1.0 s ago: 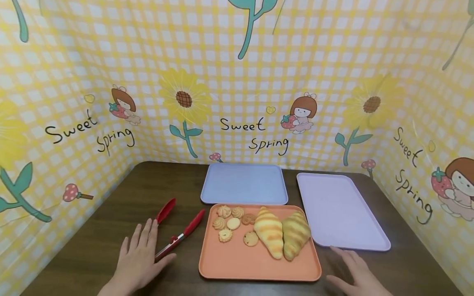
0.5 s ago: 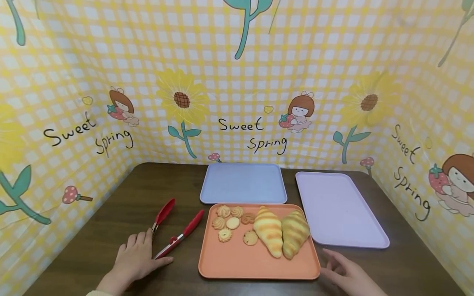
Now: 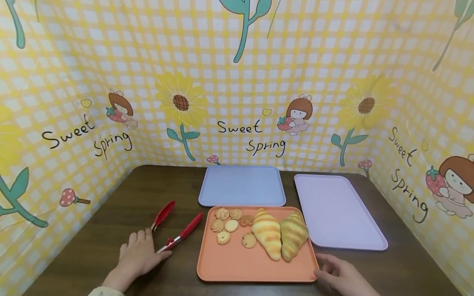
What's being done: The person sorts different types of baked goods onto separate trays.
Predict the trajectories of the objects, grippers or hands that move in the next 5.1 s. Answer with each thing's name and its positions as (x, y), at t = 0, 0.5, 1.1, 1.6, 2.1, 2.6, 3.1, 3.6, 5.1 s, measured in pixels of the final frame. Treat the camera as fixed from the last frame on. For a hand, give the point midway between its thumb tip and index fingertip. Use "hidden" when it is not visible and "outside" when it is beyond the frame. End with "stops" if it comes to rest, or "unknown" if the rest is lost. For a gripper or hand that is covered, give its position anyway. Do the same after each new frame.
red-tipped metal tongs: (161, 237) (161, 229) (190, 222) (215, 223) (251, 231) (261, 234) (265, 236) (263, 235) (286, 221)
darker brownish croissant: (293, 235) (293, 235) (293, 235) (293, 235) (293, 235) (293, 235) (293, 235) (294, 233) (320, 217)
left hand: (154, 239) (154, 227) (185, 222) (208, 225) (244, 232) (256, 238) (261, 239) (259, 240) (280, 224)

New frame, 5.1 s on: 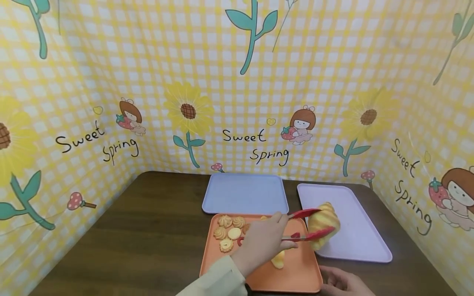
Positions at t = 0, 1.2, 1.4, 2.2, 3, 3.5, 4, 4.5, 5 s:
red-tipped metal tongs: (289, 228) (331, 231) (329, 233) (330, 237) (319, 222) (281, 220) (258, 234) (246, 246) (249, 248)
darker brownish croissant: (323, 225) (365, 228) (360, 232) (355, 237) stops
yellow orange-striped croissant: (276, 250) (276, 250) (276, 250) (276, 250) (276, 250) (276, 250) (276, 250) (276, 250) (270, 237)
left hand: (283, 231) (325, 234) (323, 239) (322, 243) (311, 224) (274, 223) (251, 238) (241, 251) (243, 251)

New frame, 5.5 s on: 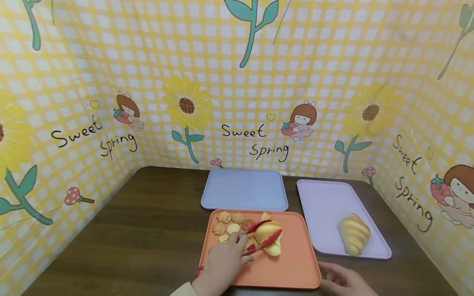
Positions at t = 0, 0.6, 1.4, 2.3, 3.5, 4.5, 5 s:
red-tipped metal tongs: (247, 243) (246, 238) (279, 210) (298, 201) (302, 212) (292, 204) (257, 209)
yellow orange-striped croissant: (268, 234) (270, 233) (309, 203) (324, 196) (321, 212) stops
left hand: (243, 247) (240, 244) (272, 216) (291, 205) (295, 214) (284, 207) (252, 210)

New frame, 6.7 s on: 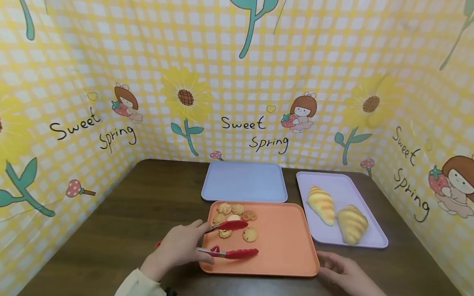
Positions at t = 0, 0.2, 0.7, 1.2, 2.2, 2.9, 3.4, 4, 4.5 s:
red-tipped metal tongs: (211, 241) (211, 239) (211, 239) (211, 240) (208, 230) (220, 209) (231, 195) (241, 189) (242, 193)
round chocolate chip cookie: (250, 235) (250, 235) (250, 235) (251, 234) (250, 220) (259, 199) (268, 186) (272, 182) (268, 189)
left hand: (207, 244) (205, 244) (207, 242) (207, 242) (204, 233) (212, 214) (225, 199) (236, 192) (236, 195)

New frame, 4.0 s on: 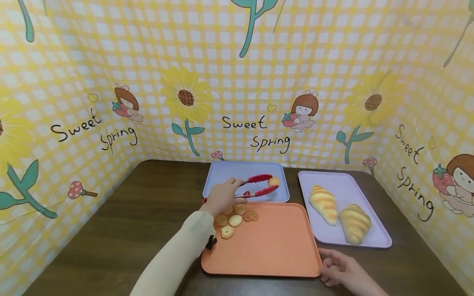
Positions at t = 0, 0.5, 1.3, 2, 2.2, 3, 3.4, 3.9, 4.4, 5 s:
red-tipped metal tongs: (243, 189) (243, 193) (230, 192) (218, 217) (221, 217) (219, 224) (217, 225) (218, 226) (220, 212) (228, 191)
brown pretzel-shaped cookie: (250, 215) (250, 215) (250, 215) (250, 215) (250, 215) (253, 222) (252, 223) (253, 223) (255, 207) (258, 182)
left hand: (237, 192) (238, 195) (223, 196) (213, 218) (217, 219) (212, 227) (211, 228) (211, 228) (214, 215) (222, 193)

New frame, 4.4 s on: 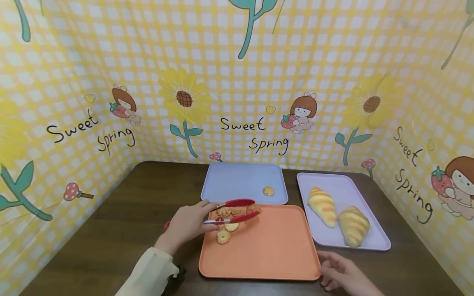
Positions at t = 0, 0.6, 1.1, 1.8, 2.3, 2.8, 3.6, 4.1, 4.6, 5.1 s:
red-tipped metal tongs: (218, 214) (226, 193) (233, 185) (239, 188) (239, 188) (235, 187) (216, 204) (207, 220) (211, 222) (213, 224)
brown pretzel-shaped cookie: (254, 209) (257, 184) stops
left hand: (212, 217) (220, 195) (228, 187) (234, 188) (233, 189) (228, 188) (211, 207) (204, 223) (207, 224) (208, 227)

